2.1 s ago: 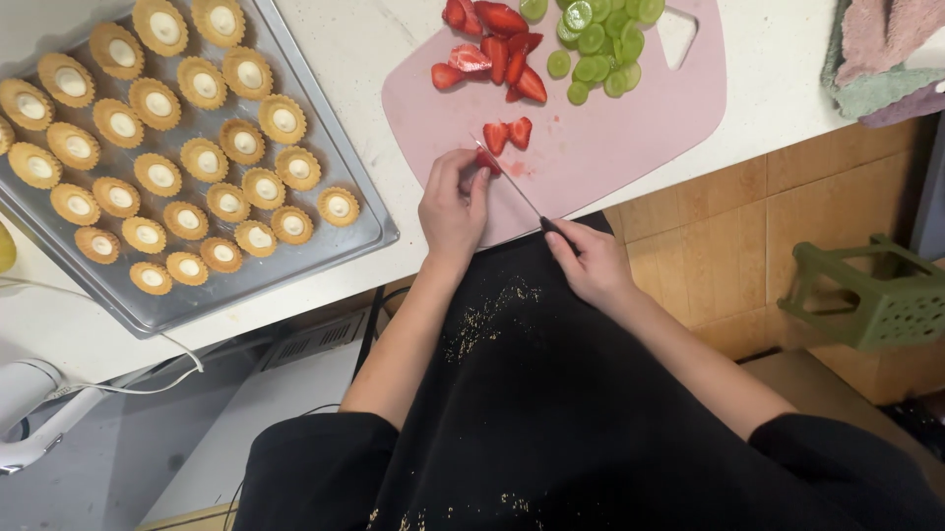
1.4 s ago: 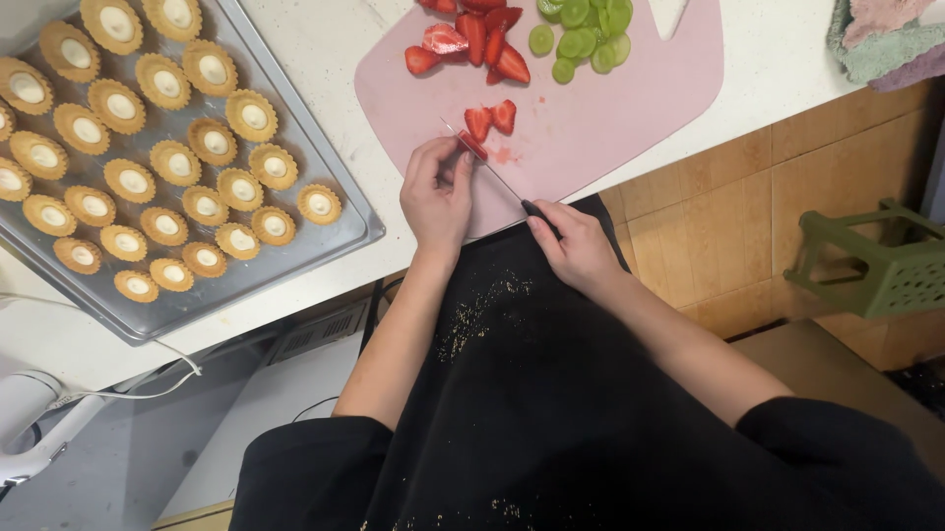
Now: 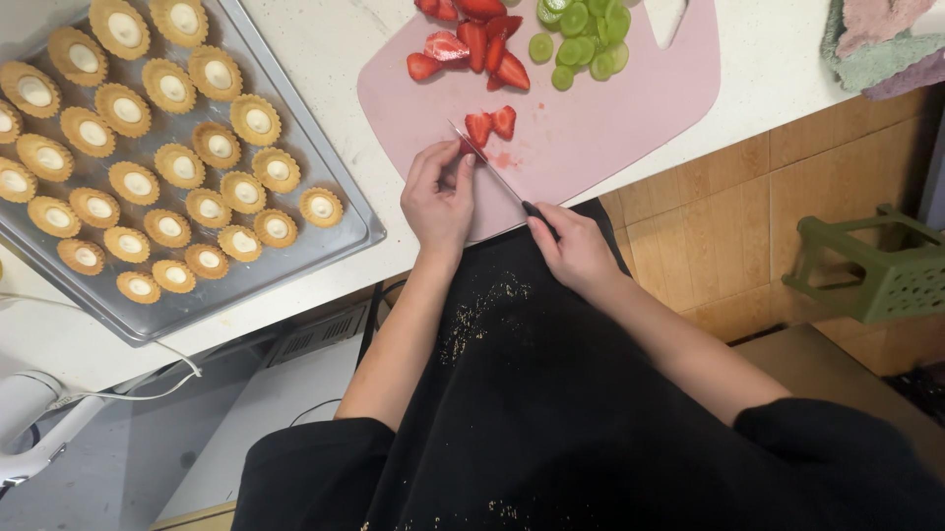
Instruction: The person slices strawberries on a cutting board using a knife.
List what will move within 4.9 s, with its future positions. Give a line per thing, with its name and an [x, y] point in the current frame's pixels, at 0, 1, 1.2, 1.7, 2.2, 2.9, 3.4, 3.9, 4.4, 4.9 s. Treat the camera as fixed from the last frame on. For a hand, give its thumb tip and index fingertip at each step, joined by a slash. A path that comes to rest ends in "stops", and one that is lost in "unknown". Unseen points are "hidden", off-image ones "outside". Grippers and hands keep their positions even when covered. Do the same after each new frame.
black-handled knife: [511, 193] [541, 197] [547, 191] [527, 195] [526, 183] [519, 185] [519, 195] [512, 193] [513, 194] [501, 178]
left hand: [471, 156]/[459, 144] [486, 160]/[488, 136] [461, 161]/[452, 136] [463, 168]/[450, 148] [466, 155]/[457, 138] [470, 157]/[460, 142] [473, 163]/[461, 151] stops
right hand: [529, 220]/[527, 207] [568, 231]/[566, 220] [575, 232]/[571, 226] [551, 226]/[549, 216] [550, 221]/[544, 219] [541, 218]/[537, 216] [538, 224]/[537, 211] [533, 222]/[532, 206] [533, 222]/[532, 208] [524, 208]/[524, 198]

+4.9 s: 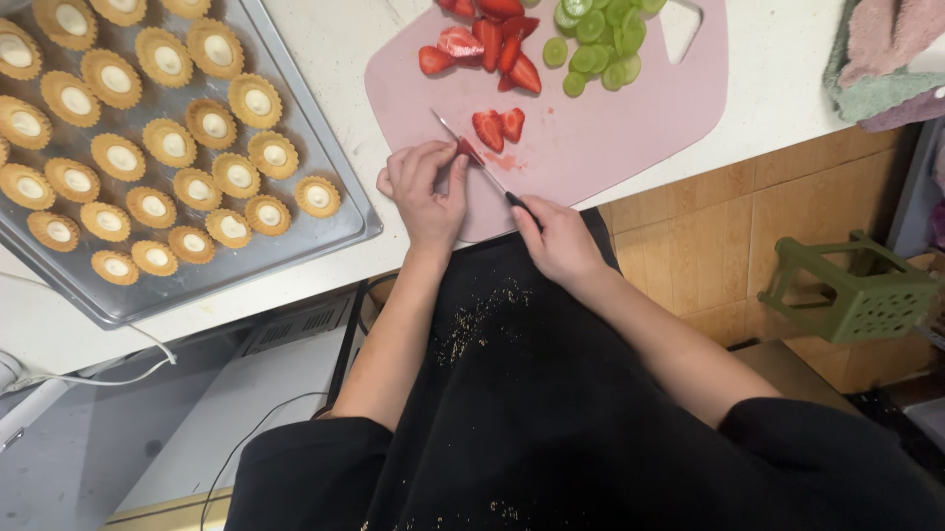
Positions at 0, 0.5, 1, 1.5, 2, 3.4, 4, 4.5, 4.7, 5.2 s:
black-handled knife: [496, 183] [543, 195] [538, 199] [508, 195] [508, 196] [497, 189] [548, 207] [585, 184] [597, 172] [633, 172]
strawberry: [467, 150] [462, 153] [461, 153] [462, 153] [461, 152] [459, 150] [469, 164] [461, 162] [458, 161] [401, 41]
left hand: [466, 159]/[455, 155] [464, 162]/[450, 145] [464, 161]/[454, 133] [464, 162]/[450, 152] [464, 159]/[450, 149] [461, 156]/[449, 153] [478, 174]/[465, 155] [461, 151]/[451, 130] [458, 174]/[451, 153] [399, 52]/[391, 47]
right hand: [518, 214]/[518, 204] [572, 232]/[569, 226] [566, 233]/[563, 222] [529, 224]/[528, 213] [529, 225]/[529, 210] [518, 216]/[520, 206] [572, 238]/[570, 225] [608, 222]/[604, 210] [620, 215]/[614, 209] [647, 212]/[637, 205]

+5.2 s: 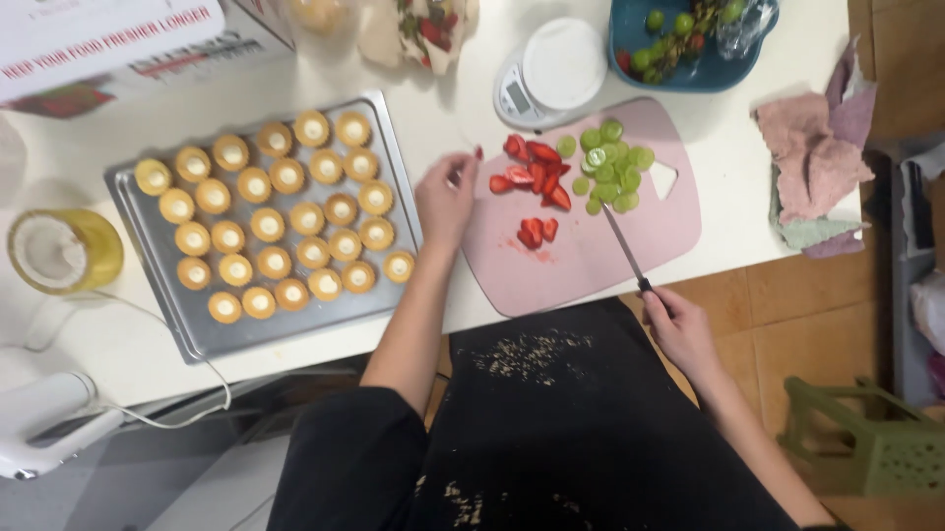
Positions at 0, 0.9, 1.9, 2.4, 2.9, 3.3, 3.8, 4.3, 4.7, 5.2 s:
black-handled knife: [633, 265] [636, 266] [675, 214] [742, 198] [755, 188] [578, 188] [545, 193] [551, 184] [615, 211] [623, 215]
strawberry: [623, 60] [623, 60] [623, 60] [629, 84] [637, 110] [586, 242] [546, 242] [540, 234] [589, 256] [601, 255]
small bunch of strawberry slices: [537, 232] [544, 216] [508, 178] hidden hidden hidden hidden hidden hidden hidden
left hand: [475, 159]/[469, 157] [548, 234]/[555, 199] [516, 163]/[514, 152] [608, 60]/[609, 60] [639, 132]/[626, 97] [590, 262]/[580, 236] [535, 246]/[533, 231] [528, 225]/[531, 228] [431, 85]/[430, 74] [435, 80]/[431, 55]
right hand: [647, 296]/[638, 294] [660, 298]/[655, 289] [702, 239]/[695, 235] [758, 232]/[744, 226] [765, 226]/[743, 227] [593, 237]/[586, 236] [549, 249]/[550, 238] [544, 242]/[548, 230] [593, 265]/[596, 253] [603, 263]/[605, 254]

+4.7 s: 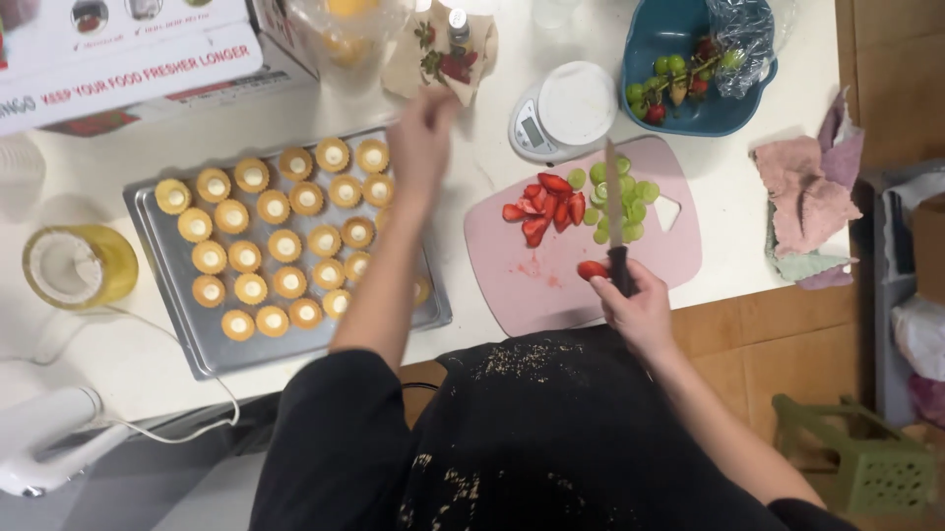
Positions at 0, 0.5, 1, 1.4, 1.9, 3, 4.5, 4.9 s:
black-handled knife: [616, 229] [623, 233] [572, 213] [537, 243] [535, 253] [569, 274] [538, 274] [534, 276]
strawberry: [591, 270] [601, 270] [551, 258] [499, 236] [505, 234] [496, 247] [509, 245] [507, 244]
left hand: [447, 107]/[447, 97] [451, 104]/[449, 81] [551, 268]/[554, 241] [504, 243]/[493, 237] [509, 240]/[498, 235] [506, 251]/[494, 238] [511, 249]/[504, 240] [510, 245]/[502, 238]
right hand: [594, 279]/[597, 268] [604, 278]/[605, 270] [571, 263]/[570, 254] [562, 261]/[562, 287] [557, 272]/[553, 285] [599, 298]/[594, 288] [555, 301]/[543, 302] [550, 299]/[542, 296]

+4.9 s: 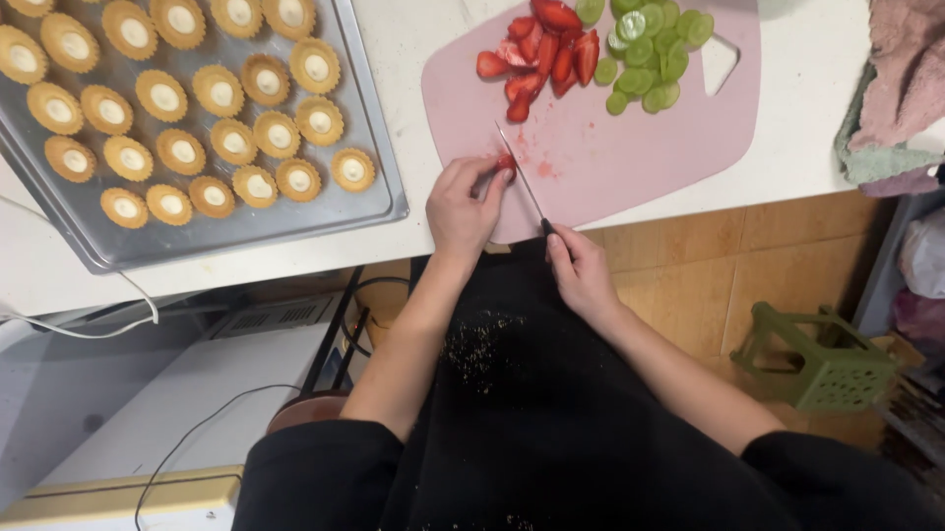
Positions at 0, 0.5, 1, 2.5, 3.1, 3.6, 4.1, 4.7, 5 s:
black-handled knife: [534, 204] [536, 203] [533, 200] [572, 222] [535, 211] [533, 215] [530, 212] [557, 228] [550, 215]
strawberry: [503, 162] [506, 161] [506, 164] [504, 189] [503, 169] [502, 167] [499, 168] [502, 169] [486, 169]
left hand: [508, 170]/[498, 159] [510, 169]/[498, 159] [509, 170]/[497, 164] outside [505, 175]/[496, 161] [502, 173]/[493, 160] [501, 174]/[492, 163] [505, 177]/[501, 160] [503, 185]/[522, 152]
right hand: [552, 236]/[542, 228] [554, 238]/[548, 227] [549, 230]/[547, 220] [590, 256]/[587, 242] [556, 244]/[550, 233] [554, 249]/[550, 235] [548, 243]/[543, 229] [579, 263]/[577, 251] [572, 248]/[571, 233]

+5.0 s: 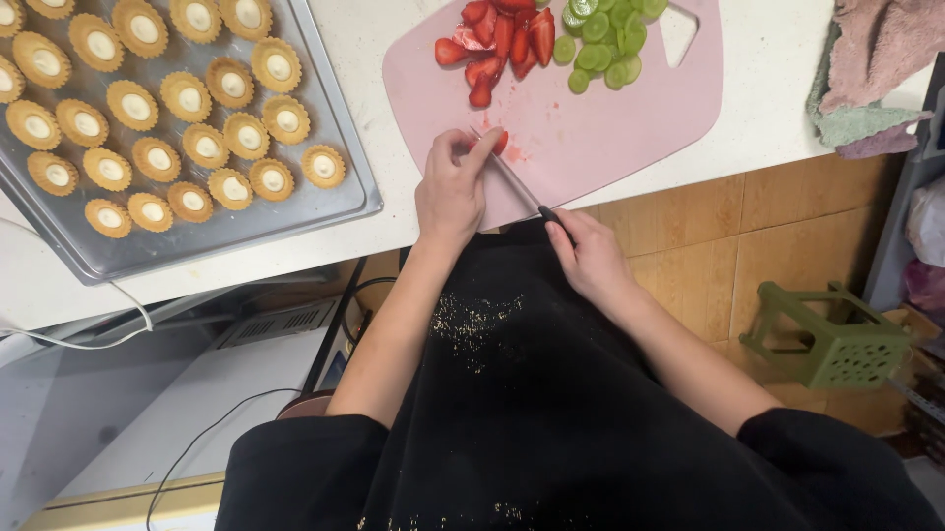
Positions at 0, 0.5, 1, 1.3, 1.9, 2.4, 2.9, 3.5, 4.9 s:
black-handled knife: [529, 195] [519, 198] [511, 196] [501, 183] [533, 200] [519, 198] [511, 197] stops
left hand: [479, 168]/[495, 133] [481, 155]/[469, 146] [475, 153]/[465, 149] [476, 154]/[464, 149] [472, 172]/[490, 142] [477, 159]/[465, 147] stops
right hand: [552, 227]/[551, 212] [542, 229]/[537, 216] [532, 227]/[530, 213] [522, 214]/[523, 203] [553, 232]/[552, 221] [542, 231]/[537, 220] [532, 229]/[529, 214] [526, 222]/[524, 207] [530, 228]/[526, 215]

